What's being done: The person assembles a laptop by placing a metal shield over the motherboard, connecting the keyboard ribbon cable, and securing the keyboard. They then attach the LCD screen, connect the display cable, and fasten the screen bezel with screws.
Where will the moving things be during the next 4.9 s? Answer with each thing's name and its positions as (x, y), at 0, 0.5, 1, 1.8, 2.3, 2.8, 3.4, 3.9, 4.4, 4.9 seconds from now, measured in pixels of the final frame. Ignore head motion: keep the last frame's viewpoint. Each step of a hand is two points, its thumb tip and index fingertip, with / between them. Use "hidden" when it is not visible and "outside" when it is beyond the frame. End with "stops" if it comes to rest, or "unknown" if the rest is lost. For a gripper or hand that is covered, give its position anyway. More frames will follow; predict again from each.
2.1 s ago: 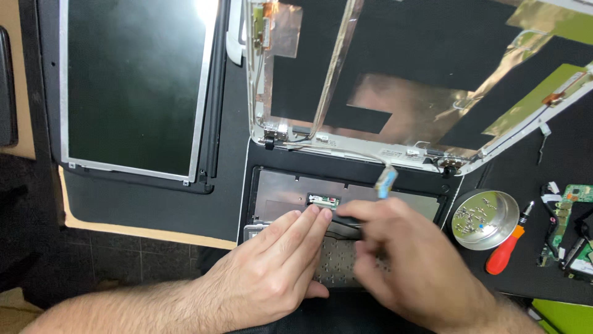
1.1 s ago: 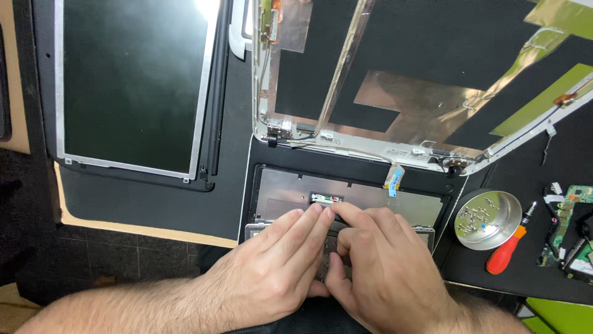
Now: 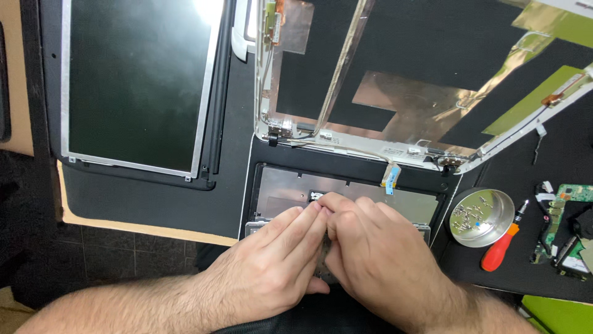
black laptop keyboard: (323, 264) (344, 259) (337, 258) (341, 221) (345, 211) (341, 217) (349, 217) stops
display cable with blue tab: (390, 176) (390, 176) (390, 176) (390, 176) (390, 176) (398, 171) (402, 178) stops
left hand: (339, 283)/(320, 232) (339, 279)/(315, 237) (264, 290)/(275, 256) (256, 216)/(258, 188) (275, 216)/(263, 169) (304, 224)/(290, 191) (322, 257)/(309, 228) (330, 260)/(320, 232) stops
right hand: (329, 236)/(332, 224) (376, 256)/(391, 265) (392, 296)/(396, 270) (438, 241)/(448, 221) (422, 239)/(442, 204) (397, 181)/(411, 184) (411, 258)/(431, 233) (386, 263)/(427, 271) (388, 259)/(430, 270) (387, 268)/(426, 278)

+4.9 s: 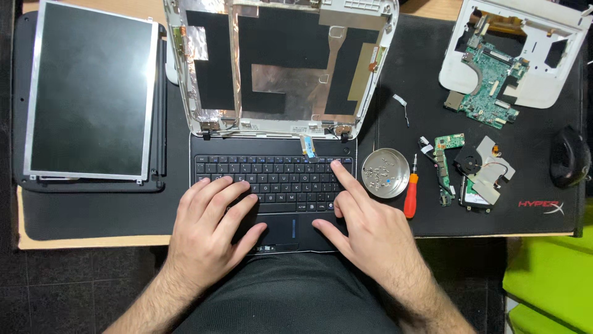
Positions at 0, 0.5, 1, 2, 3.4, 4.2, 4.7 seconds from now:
left hand: (265, 222)/(253, 198) (265, 222)/(255, 199) (259, 214)/(241, 193) (266, 220)/(222, 175) (289, 224)/(259, 189) (286, 262)/(263, 182) (295, 265)/(274, 174)
right hand: (317, 223)/(347, 221) (316, 217)/(346, 213) (314, 226)/(341, 242) (296, 225)/(319, 239) (283, 222)/(313, 213) (278, 256)/(284, 189) (271, 239)/(281, 172)

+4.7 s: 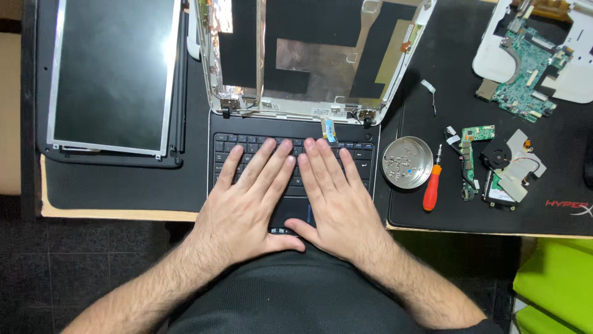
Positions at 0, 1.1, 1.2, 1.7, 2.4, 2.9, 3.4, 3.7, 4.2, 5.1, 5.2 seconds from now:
black laptop keyboard: (295, 167) (295, 167) (295, 167) (295, 167) (295, 167) (297, 166) (293, 177) (291, 206) (297, 216) (294, 212) (296, 222)
open laptop chassis: (296, 117) (296, 117) (296, 117) (296, 117) (296, 117) (297, 113) (296, 126) (292, 152) (295, 162) (295, 160) (293, 174)
left hand: (309, 249)/(292, 156) (313, 242)/(292, 147) (317, 245)/(306, 149) (297, 252)/(292, 167) (206, 215)/(190, 192) (213, 203)/(227, 189) (210, 210)/(225, 194) (212, 249)/(220, 228) (196, 231)/(210, 242) (202, 247)/(206, 214) (199, 237)/(209, 227)
right hand: (285, 223)/(299, 155) (295, 224)/(324, 155) (295, 222)/(314, 159) (315, 239)/(318, 189) (364, 230)/(374, 222) (366, 211)/(349, 205) (355, 228)/(348, 201) (357, 259)/(347, 218) (404, 239)/(382, 222) (374, 239)/(380, 219) (390, 239)/(389, 224)

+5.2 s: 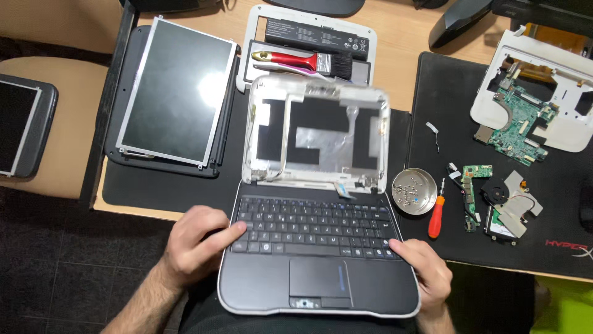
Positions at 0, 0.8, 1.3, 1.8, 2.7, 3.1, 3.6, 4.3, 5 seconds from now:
black laptop keyboard: (315, 228) (311, 279) stops
open laptop chassis: (315, 187) (310, 241) stops
silver-framed LCD panel: (177, 93) (177, 93) (177, 93) (183, 89) (352, 186) (365, 254) (340, 292) (327, 284) (382, 278)
display cable with blue tab: (342, 190) (342, 190) (342, 190) (342, 190) (342, 190) (341, 213) (339, 241) (328, 216) (312, 200)
left hand: (231, 233)/(241, 225) (227, 272)/(237, 266) (199, 160)/(160, 146) (213, 156)/(144, 85) (271, 181)/(319, 193) (274, 239)/(257, 166) (326, 236)/(332, 227) (320, 219)/(320, 218) (322, 213)/(326, 197)
right hand: (398, 258)/(397, 243) (392, 301)/(388, 288) (461, 285)/(393, 243) (430, 264)/(374, 233) (411, 221)/(421, 169) (451, 263)/(417, 258) (415, 299)/(396, 289) (385, 274)/(378, 279) (465, 291)/(445, 277)

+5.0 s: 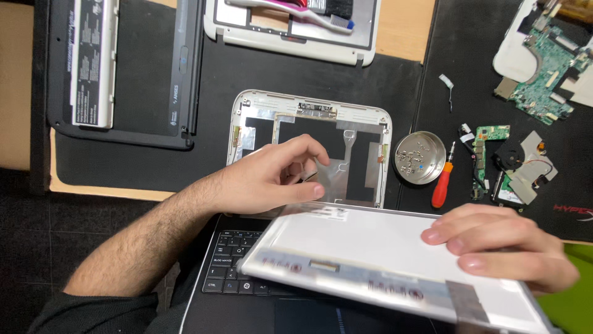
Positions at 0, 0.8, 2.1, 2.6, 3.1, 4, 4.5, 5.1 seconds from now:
silver-framed LCD panel: (389, 264) (431, 217) (313, 251) (317, 251) (315, 257) (312, 246) (300, 244) (296, 249)
display cable with blue tab: (309, 173) (274, 161) (326, 183) (335, 197) (330, 195) (327, 188) (324, 185) (328, 197)
left hand: (320, 190)/(324, 169) (293, 171)/(303, 152) (315, 194)/(309, 190) (341, 209)/(326, 197) (330, 194)/(321, 199) (327, 191)/(341, 188) (325, 187)/(334, 191) (327, 201)/(334, 202)
right hand: (485, 280)/(462, 264) (433, 227)/(536, 212) (345, 272)/(313, 250) (383, 323)/(358, 274) (405, 241)/(381, 242) (375, 239)/(360, 224) (362, 240)/(354, 228) (363, 249)/(356, 237)

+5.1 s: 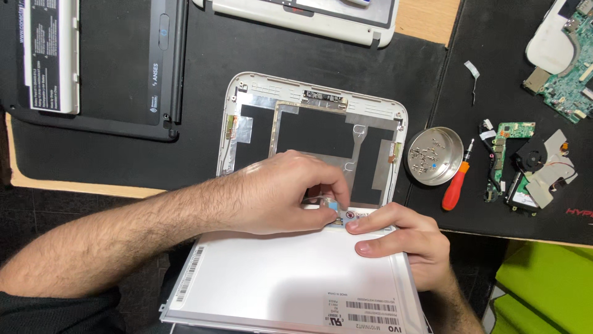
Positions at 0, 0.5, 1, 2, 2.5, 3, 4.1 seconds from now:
open laptop chassis: (357, 189) (357, 189) (304, 208) (316, 174) (357, 169) stops
silver-framed LCD panel: (296, 271) (297, 271) (316, 287) (307, 240) (299, 235) (287, 254) (283, 257)
display cable with blue tab: (332, 205) (332, 194) (335, 188) (335, 188) (341, 159) (330, 189) (334, 203)
left hand: (331, 211)/(339, 213) (339, 221)/(350, 185) (308, 86)/(284, 81) (327, 19)/outside (343, 162)/(341, 165) (327, 199)/(337, 190) (328, 195)/(320, 201)
right hand: (370, 267)/(361, 251) (370, 267)/(362, 250) (381, 279)/(378, 263) (379, 240)/(373, 223) (369, 251)/(372, 233) (370, 276)/(365, 259) (366, 287)/(356, 258)

